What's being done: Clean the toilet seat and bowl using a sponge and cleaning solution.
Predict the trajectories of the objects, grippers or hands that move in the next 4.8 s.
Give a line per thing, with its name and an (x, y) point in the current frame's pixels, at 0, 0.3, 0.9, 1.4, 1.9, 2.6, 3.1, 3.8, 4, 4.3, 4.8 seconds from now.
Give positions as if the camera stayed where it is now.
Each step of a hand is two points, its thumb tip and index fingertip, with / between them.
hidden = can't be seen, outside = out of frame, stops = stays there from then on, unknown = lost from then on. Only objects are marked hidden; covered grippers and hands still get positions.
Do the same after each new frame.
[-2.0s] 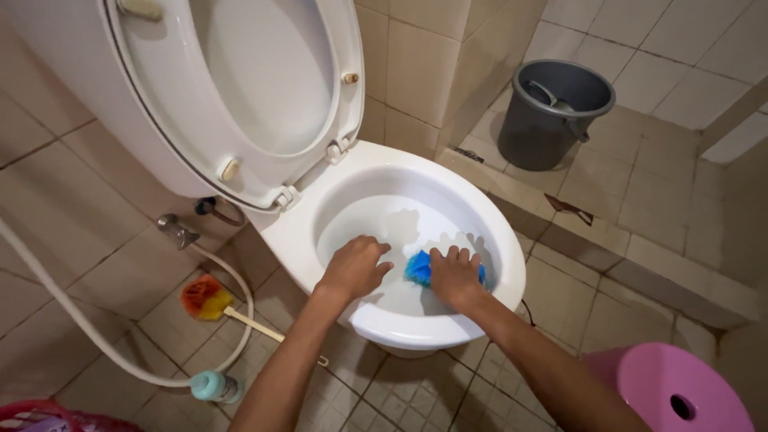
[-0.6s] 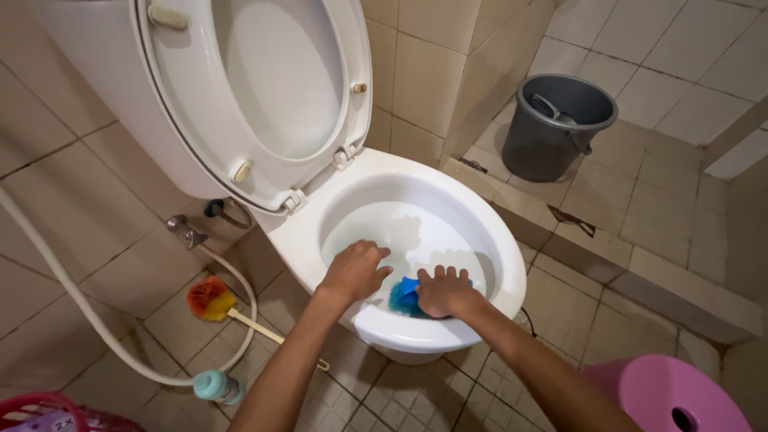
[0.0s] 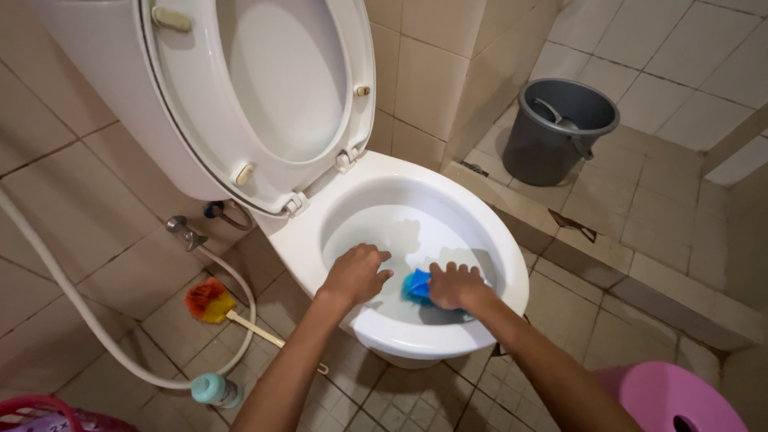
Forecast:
blue scrub brush: (444, 292) (420, 305) (457, 273) (447, 281) (444, 266) (449, 261) (450, 265) (445, 235) (440, 231) (420, 228) (434, 230)
left hand: (388, 273)/(388, 259) (389, 274)/(387, 257) (390, 276)/(390, 260) (393, 274)/(391, 259) (386, 274)/(385, 262) (391, 276)/(390, 257) (405, 261)/(405, 245) (386, 266)/(385, 247) stops
right hand: (427, 284)/(433, 269) (406, 299)/(410, 286) (443, 268)/(448, 257) (432, 277)/(438, 269) (436, 269)/(434, 253) (445, 258)/(444, 250) (449, 264)/(433, 251) (440, 248)/(421, 230) (438, 247)/(415, 228) (422, 243)/(409, 221) (427, 244)/(425, 231)

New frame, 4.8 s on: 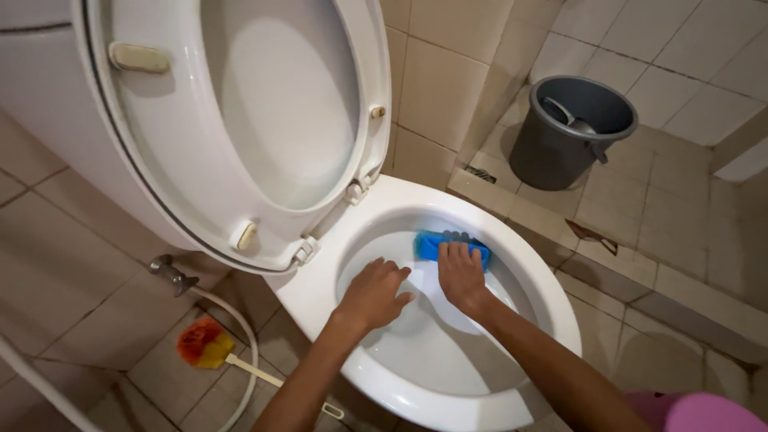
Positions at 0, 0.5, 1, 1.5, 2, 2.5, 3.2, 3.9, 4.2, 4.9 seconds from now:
blue scrub brush: (454, 250) (431, 238) (434, 241) (435, 240) (432, 240) (439, 240) (419, 242) (463, 260) (452, 255) (444, 262)
left hand: (409, 297)/(405, 273) (399, 297)/(397, 274) (401, 297)/(399, 273) (396, 295)/(392, 271) (393, 296)/(389, 272) (394, 294)/(391, 272) (396, 293)/(393, 268) (406, 292)/(402, 268) (405, 290)/(400, 265) (403, 287)/(402, 259)
right hand: (447, 265)/(444, 251) (432, 259)/(427, 241) (435, 261)/(430, 243) (434, 260)/(428, 240) (432, 259)/(427, 240) (438, 258)/(432, 238) (421, 264)/(412, 241) (456, 269)/(451, 255) (449, 267)/(440, 253) (446, 271)/(447, 258)

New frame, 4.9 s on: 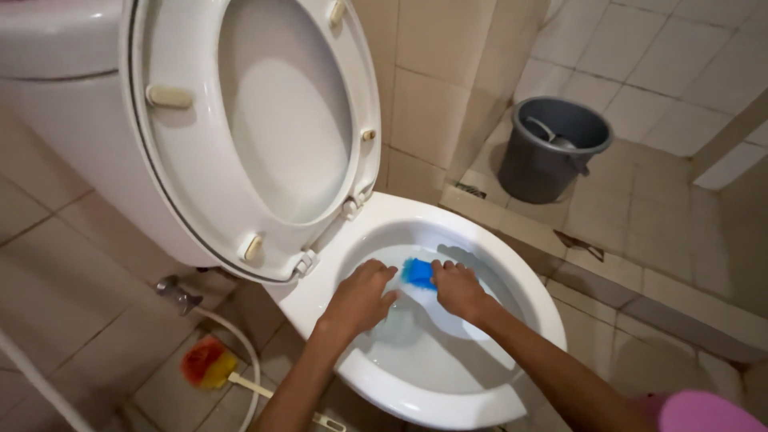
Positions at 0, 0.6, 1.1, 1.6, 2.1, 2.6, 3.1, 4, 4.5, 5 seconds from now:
blue scrub brush: (434, 275) (443, 273) (438, 243) (403, 226) (399, 253) (392, 242) (371, 293) (352, 274) (330, 311) (326, 292)
left hand: (395, 296)/(392, 271) (444, 264)/(440, 240) (428, 246)/(419, 229) (395, 265)/(373, 243) (378, 281)/(357, 252) (387, 256)/(360, 239) (384, 327)/(349, 315) (370, 326)/(338, 318) (361, 338)/(326, 333) (367, 338)/(334, 330)
right hand: (437, 282)/(437, 271) (453, 278)/(457, 274) (442, 250)/(441, 245) (418, 229)/(412, 223) (411, 255)/(408, 249) (408, 242)/(399, 236) (380, 285)/(377, 277) (370, 269)/(363, 259) (344, 300)/(343, 295) (342, 286)/(335, 278)

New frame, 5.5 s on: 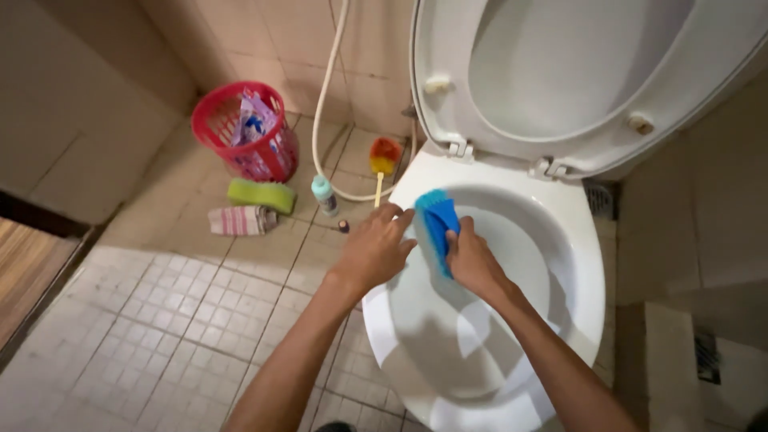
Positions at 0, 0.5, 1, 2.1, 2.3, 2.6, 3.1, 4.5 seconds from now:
blue scrub brush: (442, 232) (420, 250) (418, 247) (417, 247) (412, 254) (411, 253) (430, 239) (462, 245)
left hand: (412, 245)/(410, 214) (406, 258)/(410, 227) (394, 267)/(398, 233) (389, 273)/(389, 237) (390, 272)/(390, 237) (391, 271)/(392, 238) (393, 269)/(392, 235) (411, 261)/(412, 223)
right hand: (450, 231)/(459, 235) (423, 249)/(432, 247) (426, 246)/(432, 243) (423, 247)/(430, 240) (418, 259)/(421, 249) (419, 264)/(422, 258) (440, 241)/(443, 235) (466, 241)/(469, 239)

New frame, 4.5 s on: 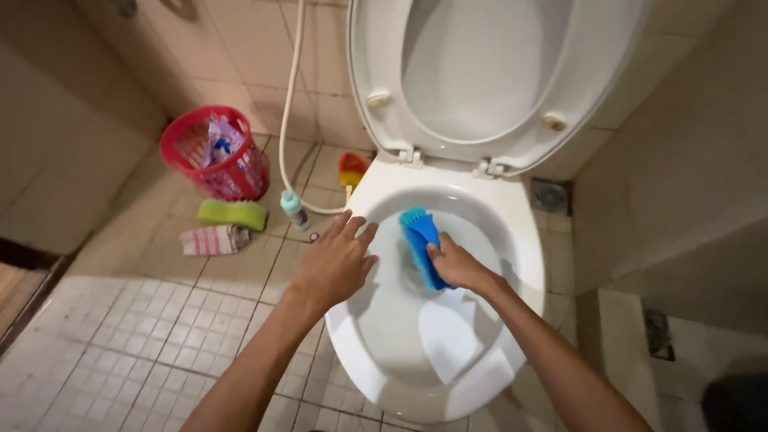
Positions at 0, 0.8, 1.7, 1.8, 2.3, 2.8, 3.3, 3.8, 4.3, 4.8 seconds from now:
blue scrub brush: (427, 247) (545, 126) (568, 111) (574, 98) (566, 122) (578, 84) (578, 60) (579, 71) (584, 60) (566, 104)
left hand: (373, 261)/(372, 226) (460, 212)/(453, 162) (500, 193)/(493, 146) (496, 194)/(490, 148) (484, 198)/(482, 155) (536, 174)/(559, 123) (558, 119)/(570, 61) (563, 103)/(574, 76) (566, 114)/(581, 65) (544, 134)/(564, 107)
right hand: (429, 243)/(434, 242) (548, 136)/(555, 135) (576, 123)/(577, 125) (581, 111)/(588, 108) (572, 137)/(577, 134) (583, 110)/(588, 101) (571, 99)/(571, 83) (583, 109)/(588, 94) (584, 101)/(590, 81) (566, 140)/(569, 123)

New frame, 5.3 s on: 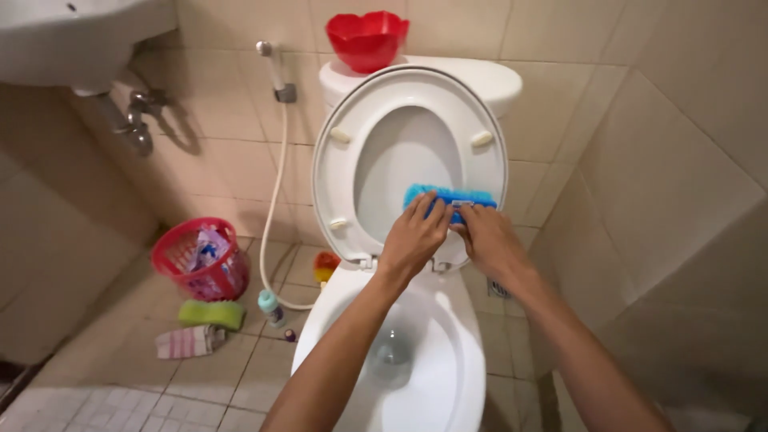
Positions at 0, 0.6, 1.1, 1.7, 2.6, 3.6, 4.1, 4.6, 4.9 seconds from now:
blue scrub brush: (451, 202) (365, 187) (358, 180) (364, 170) (369, 164) (368, 168) (368, 186) (369, 161) (366, 190)
left hand: (432, 226)/(446, 204) (348, 213)/(359, 189) (342, 205)/(350, 184) (344, 195)/(352, 173) (349, 182)/(357, 162) (349, 187)/(356, 168) (347, 206)/(357, 186) (349, 180)/(358, 159) (346, 211)/(355, 192)
right hand: (456, 225)/(459, 215) (371, 213)/(377, 203) (364, 206)/(368, 195) (358, 191)/(364, 178) (359, 185)/(371, 179) (356, 189)/(367, 181) (358, 205)/(368, 196) (359, 180)/(368, 173) (358, 212)/(366, 204)

